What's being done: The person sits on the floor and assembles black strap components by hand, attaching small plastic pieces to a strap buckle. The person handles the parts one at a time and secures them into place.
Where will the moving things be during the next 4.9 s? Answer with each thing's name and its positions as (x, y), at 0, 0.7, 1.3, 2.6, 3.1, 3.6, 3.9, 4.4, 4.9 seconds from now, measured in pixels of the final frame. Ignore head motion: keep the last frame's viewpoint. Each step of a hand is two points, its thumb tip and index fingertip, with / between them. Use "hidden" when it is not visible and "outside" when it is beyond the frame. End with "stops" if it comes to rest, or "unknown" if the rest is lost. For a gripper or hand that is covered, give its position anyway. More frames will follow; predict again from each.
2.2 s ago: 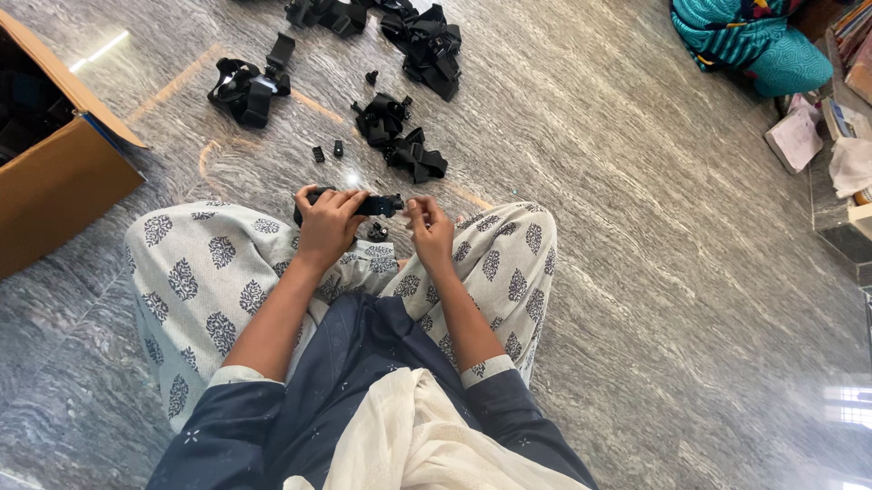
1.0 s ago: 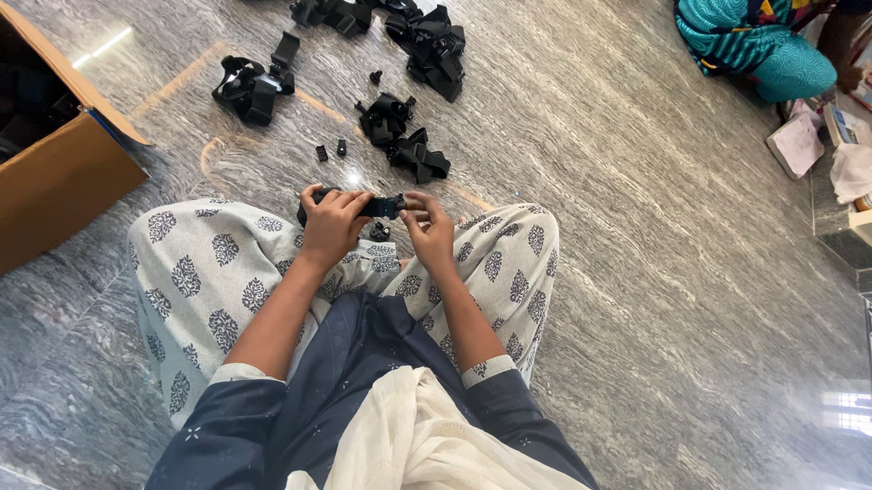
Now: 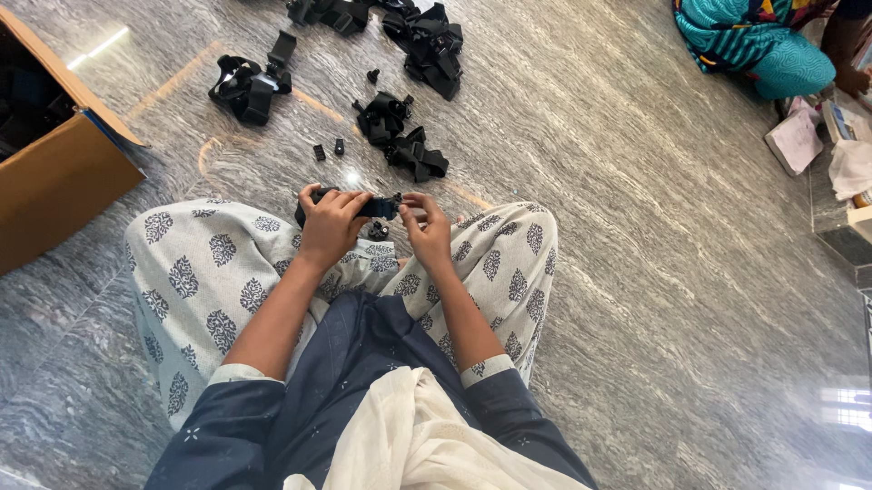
black head strap with phone clamp mount: (371, 207) (373, 209) (372, 208) (372, 212) (367, 207) (368, 207) (368, 212) (297, 188) (132, 134)
left hand: (368, 217)/(369, 195) (373, 219)/(374, 197) (371, 221)/(373, 197) (371, 223)/(373, 199) (365, 219)/(366, 194) (369, 220)/(370, 196) (369, 222)/(373, 202) (271, 161)/(286, 152) (92, 126)/(63, 98)
right hand: (404, 208)/(407, 205) (403, 209)/(406, 206) (408, 204)/(406, 210) (402, 209)/(401, 202) (394, 202)/(397, 198) (398, 202)/(400, 206) (400, 204)/(403, 208) (389, 204)/(388, 216) (388, 210)/(386, 223)

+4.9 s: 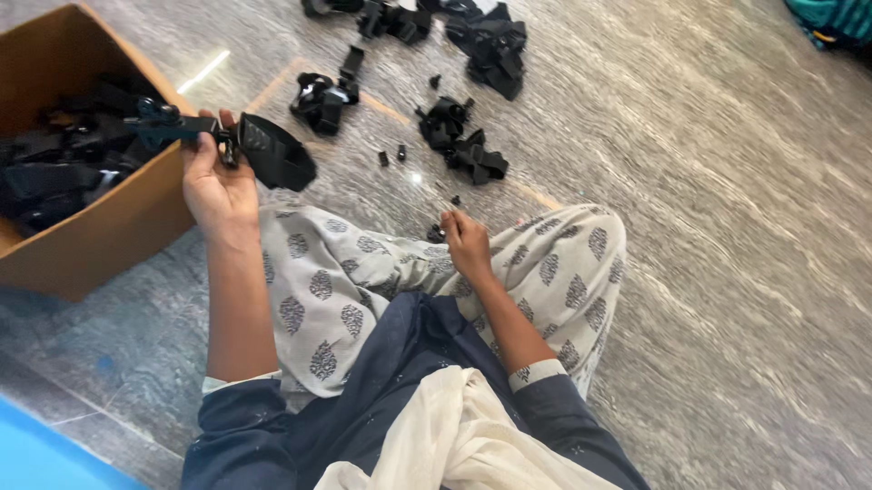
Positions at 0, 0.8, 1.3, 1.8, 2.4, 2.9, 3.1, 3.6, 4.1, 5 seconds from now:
black head strap with phone clamp mount: (234, 142) (428, 214) (428, 214) (428, 218) (427, 218) (419, 218) (414, 220) (418, 221) (423, 218) (435, 223)
left hand: (206, 135)/(188, 113) (427, 207)/(416, 207) (429, 227)/(421, 194) (424, 229)/(422, 194) (423, 213)/(427, 210) (413, 208)/(424, 215) (407, 206)/(418, 220) (410, 206)/(420, 221) (420, 212)/(419, 211) (435, 226)/(426, 212)
right hand: (445, 212)/(443, 225) (438, 223)/(442, 214) (450, 213)/(449, 217) (445, 214)/(446, 222) (432, 234)/(437, 241) (425, 233)/(428, 228) (422, 229)/(428, 223) (425, 225)/(435, 224) (432, 226)/(438, 231) (430, 244)/(431, 243)

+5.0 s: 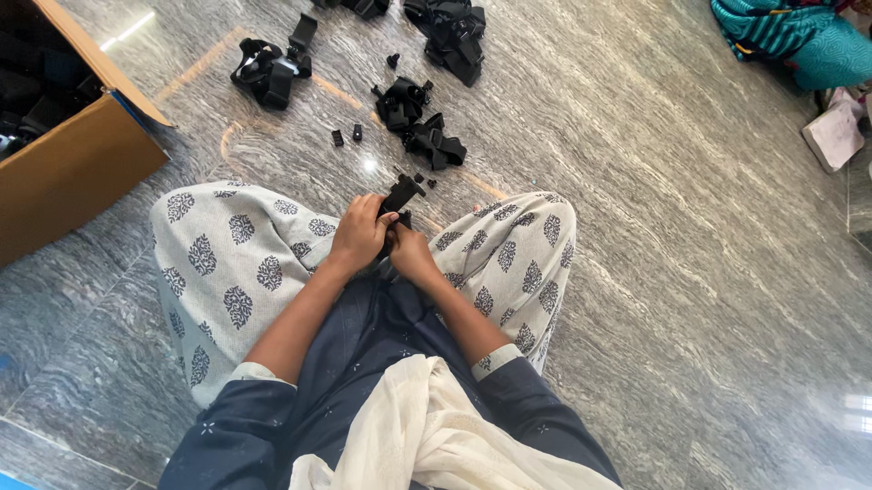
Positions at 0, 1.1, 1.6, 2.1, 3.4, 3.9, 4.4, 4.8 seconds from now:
black head strap with phone clamp mount: (394, 210) (392, 213) (386, 216) (378, 208) (375, 202) stops
left hand: (395, 213)/(385, 198) (387, 208)/(388, 194) (384, 209)/(378, 200) (371, 197)/(378, 200) (370, 193)/(372, 186) stops
right hand: (389, 232)/(389, 230) (390, 227)/(391, 246) (383, 232)/(389, 233) (386, 223)/(389, 223) (386, 217)/(398, 216) stops

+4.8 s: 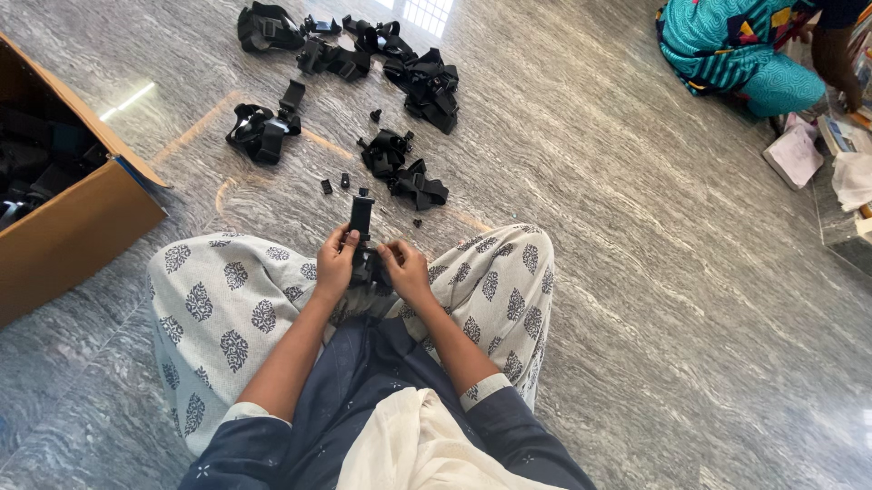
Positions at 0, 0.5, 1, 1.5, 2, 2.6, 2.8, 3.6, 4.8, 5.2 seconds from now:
left hand: (356, 231)/(357, 223) (355, 230)/(355, 221) (355, 231)/(356, 223) (356, 231)/(355, 221) (355, 230)/(356, 221) (354, 231)/(355, 220) (354, 231)/(356, 220) (356, 230)/(358, 219) (367, 245)/(363, 220) (368, 245)/(364, 220)
right hand: (379, 251)/(383, 251) (379, 248)/(383, 248) (377, 251)/(380, 245) (377, 257)/(383, 244) (375, 258)/(381, 245) (376, 254)/(378, 244) (374, 256)/(382, 242) (381, 253)/(384, 241) (392, 244)/(394, 234) (394, 239)/(395, 235)

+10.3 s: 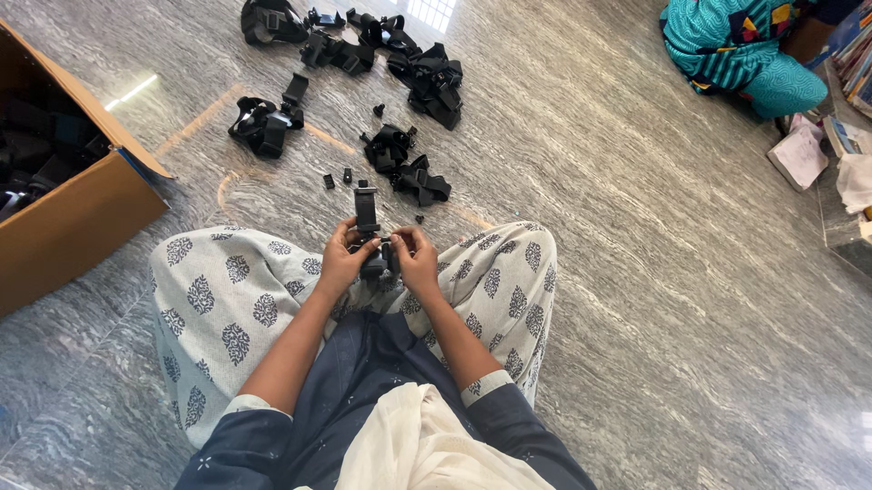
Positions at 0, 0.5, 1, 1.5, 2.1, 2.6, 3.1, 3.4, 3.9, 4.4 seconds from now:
left hand: (376, 242)/(365, 221) (367, 236)/(366, 218) (362, 234)/(364, 217) (361, 232)/(365, 216) (362, 231)/(365, 216) (361, 229)/(365, 218) (358, 227)/(363, 216) stops

